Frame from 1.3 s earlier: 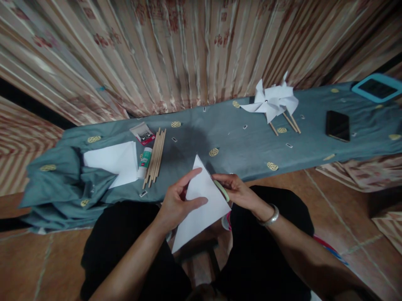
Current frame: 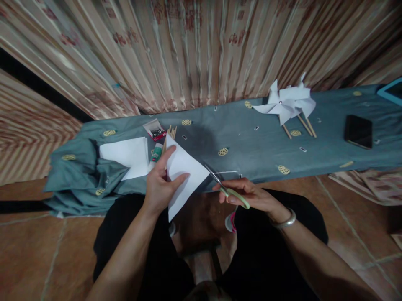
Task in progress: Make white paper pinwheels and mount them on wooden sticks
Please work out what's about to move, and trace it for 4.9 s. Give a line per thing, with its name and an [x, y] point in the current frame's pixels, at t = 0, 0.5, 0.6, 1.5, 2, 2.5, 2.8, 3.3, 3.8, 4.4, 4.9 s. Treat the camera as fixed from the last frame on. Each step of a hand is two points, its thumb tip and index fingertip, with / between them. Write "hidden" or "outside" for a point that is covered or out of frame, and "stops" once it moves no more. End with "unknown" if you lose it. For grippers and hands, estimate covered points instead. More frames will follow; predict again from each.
creased white paper square: [184, 176] [190, 178] [189, 179] [191, 180] [193, 182] [193, 181] [189, 175] [184, 164] [177, 159] [176, 160] [187, 165]
green-handled scissors: [222, 186] [225, 187] [224, 187] [224, 187] [225, 189] [223, 185] [243, 159] [251, 151] [256, 145] stops
thin white paper strip: [226, 172] [226, 172] [226, 172] [226, 172] [226, 172] [226, 172] [226, 172] [226, 172] [226, 172] [203, 160] [229, 146]
left hand: [192, 174]/[175, 148] [197, 177]/[181, 151] [196, 177]/[181, 151] [199, 179]/[184, 152] [200, 181]/[187, 154] [200, 181]/[186, 153] [189, 168]/[176, 148] [181, 162]/[165, 143] [172, 158]/[155, 141] [171, 158]/[156, 141] [180, 160]/[169, 140]
right hand: [226, 202]/[214, 193] [225, 201]/[213, 194] [225, 201]/[214, 194] [224, 203]/[214, 194] [223, 202]/[213, 194] [222, 196]/[214, 189] [241, 163]/[246, 153] [254, 155]/[258, 148] [235, 166]/[231, 162] [215, 156]/[211, 159] [220, 144]/[218, 137]

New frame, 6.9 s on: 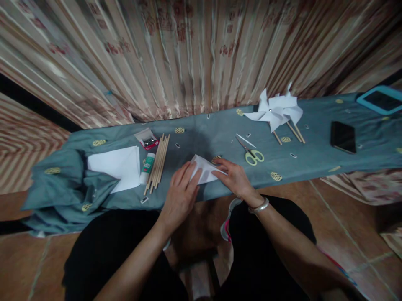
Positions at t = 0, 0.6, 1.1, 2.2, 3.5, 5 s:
left hand: [196, 187]/[203, 171] [191, 186]/[194, 181] [187, 182]/[187, 167] [204, 195]/[205, 176] [174, 210]/[175, 189] [193, 204]/[192, 183]
right hand: [213, 171]/[211, 162] [214, 179]/[212, 179] [212, 173]/[211, 164] [212, 175]/[208, 168] [228, 174]/[223, 166] [219, 171]/[219, 169]

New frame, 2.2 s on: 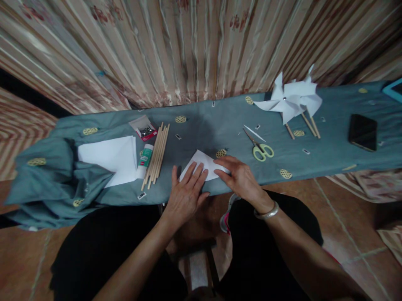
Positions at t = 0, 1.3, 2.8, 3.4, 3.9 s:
creased white paper square: [202, 167] [201, 168] [204, 164] [204, 147] [202, 145]
left hand: [207, 191]/[209, 172] [174, 206]/[175, 184] [195, 201]/[194, 179] [153, 164]/[139, 146] [181, 154]/[183, 149]
right hand: [216, 170]/[211, 163] [233, 170]/[228, 161] [223, 166]/[223, 164] [232, 157]/[232, 156] [230, 150]/[230, 148]

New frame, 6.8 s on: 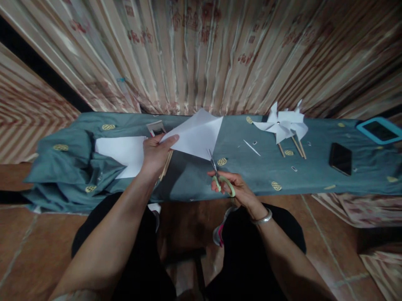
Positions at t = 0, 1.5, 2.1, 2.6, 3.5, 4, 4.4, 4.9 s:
creased white paper square: [196, 135] [199, 140] [201, 143] [204, 146] stops
left hand: [180, 134]/[177, 136] [184, 137]/[180, 138] [187, 141]/[184, 139] [189, 144]/[186, 141] [191, 146]/[188, 144] stops

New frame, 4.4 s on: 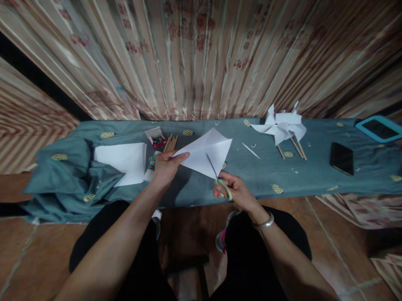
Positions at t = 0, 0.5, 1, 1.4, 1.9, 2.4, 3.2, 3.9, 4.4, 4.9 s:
creased white paper square: [206, 153] [205, 152] [206, 154] [206, 154] [204, 152] [205, 158] [226, 149] [197, 147] [181, 137] [192, 142]
green-handled scissors: [218, 179] [218, 179] [218, 180] [218, 179] [216, 180] [258, 164] [248, 151] [224, 157] [205, 192] [206, 185]
left hand: [190, 154]/[188, 153] [190, 152]/[187, 151] [191, 154]/[188, 153] [191, 154]/[189, 153] [188, 152]/[185, 151] [189, 157]/[186, 156] [198, 161]/[195, 147] [198, 158]/[192, 150] [186, 145]/[181, 140] [194, 150]/[190, 147]
right hand: [213, 187]/[214, 183] [214, 187]/[213, 184] [213, 187]/[214, 185] [214, 186]/[214, 185] [212, 192]/[210, 183] [244, 176]/[244, 163] [231, 157]/[237, 151] [211, 163]/[213, 158] [198, 203]/[196, 199] [199, 194]/[197, 193]

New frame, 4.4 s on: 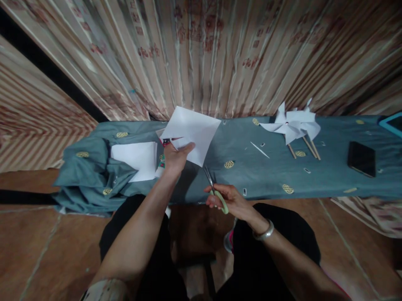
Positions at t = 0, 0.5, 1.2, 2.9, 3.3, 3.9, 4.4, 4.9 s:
creased white paper square: [191, 135] [201, 140] [201, 140] [202, 142] [204, 143] [207, 145] [209, 145] [210, 147]
green-handled scissors: [214, 189] [214, 182] [213, 182] [215, 179] [216, 179] [217, 178] stops
left hand: [196, 143]/[190, 139] [203, 149]/[198, 145] [203, 150]/[197, 145] [201, 153]/[194, 143] unknown
right hand: [207, 199]/[205, 196] [208, 191]/[205, 190] [207, 193]/[205, 191] [208, 192]/[209, 187] [208, 191]/[208, 185] [208, 189]/[209, 184] stops

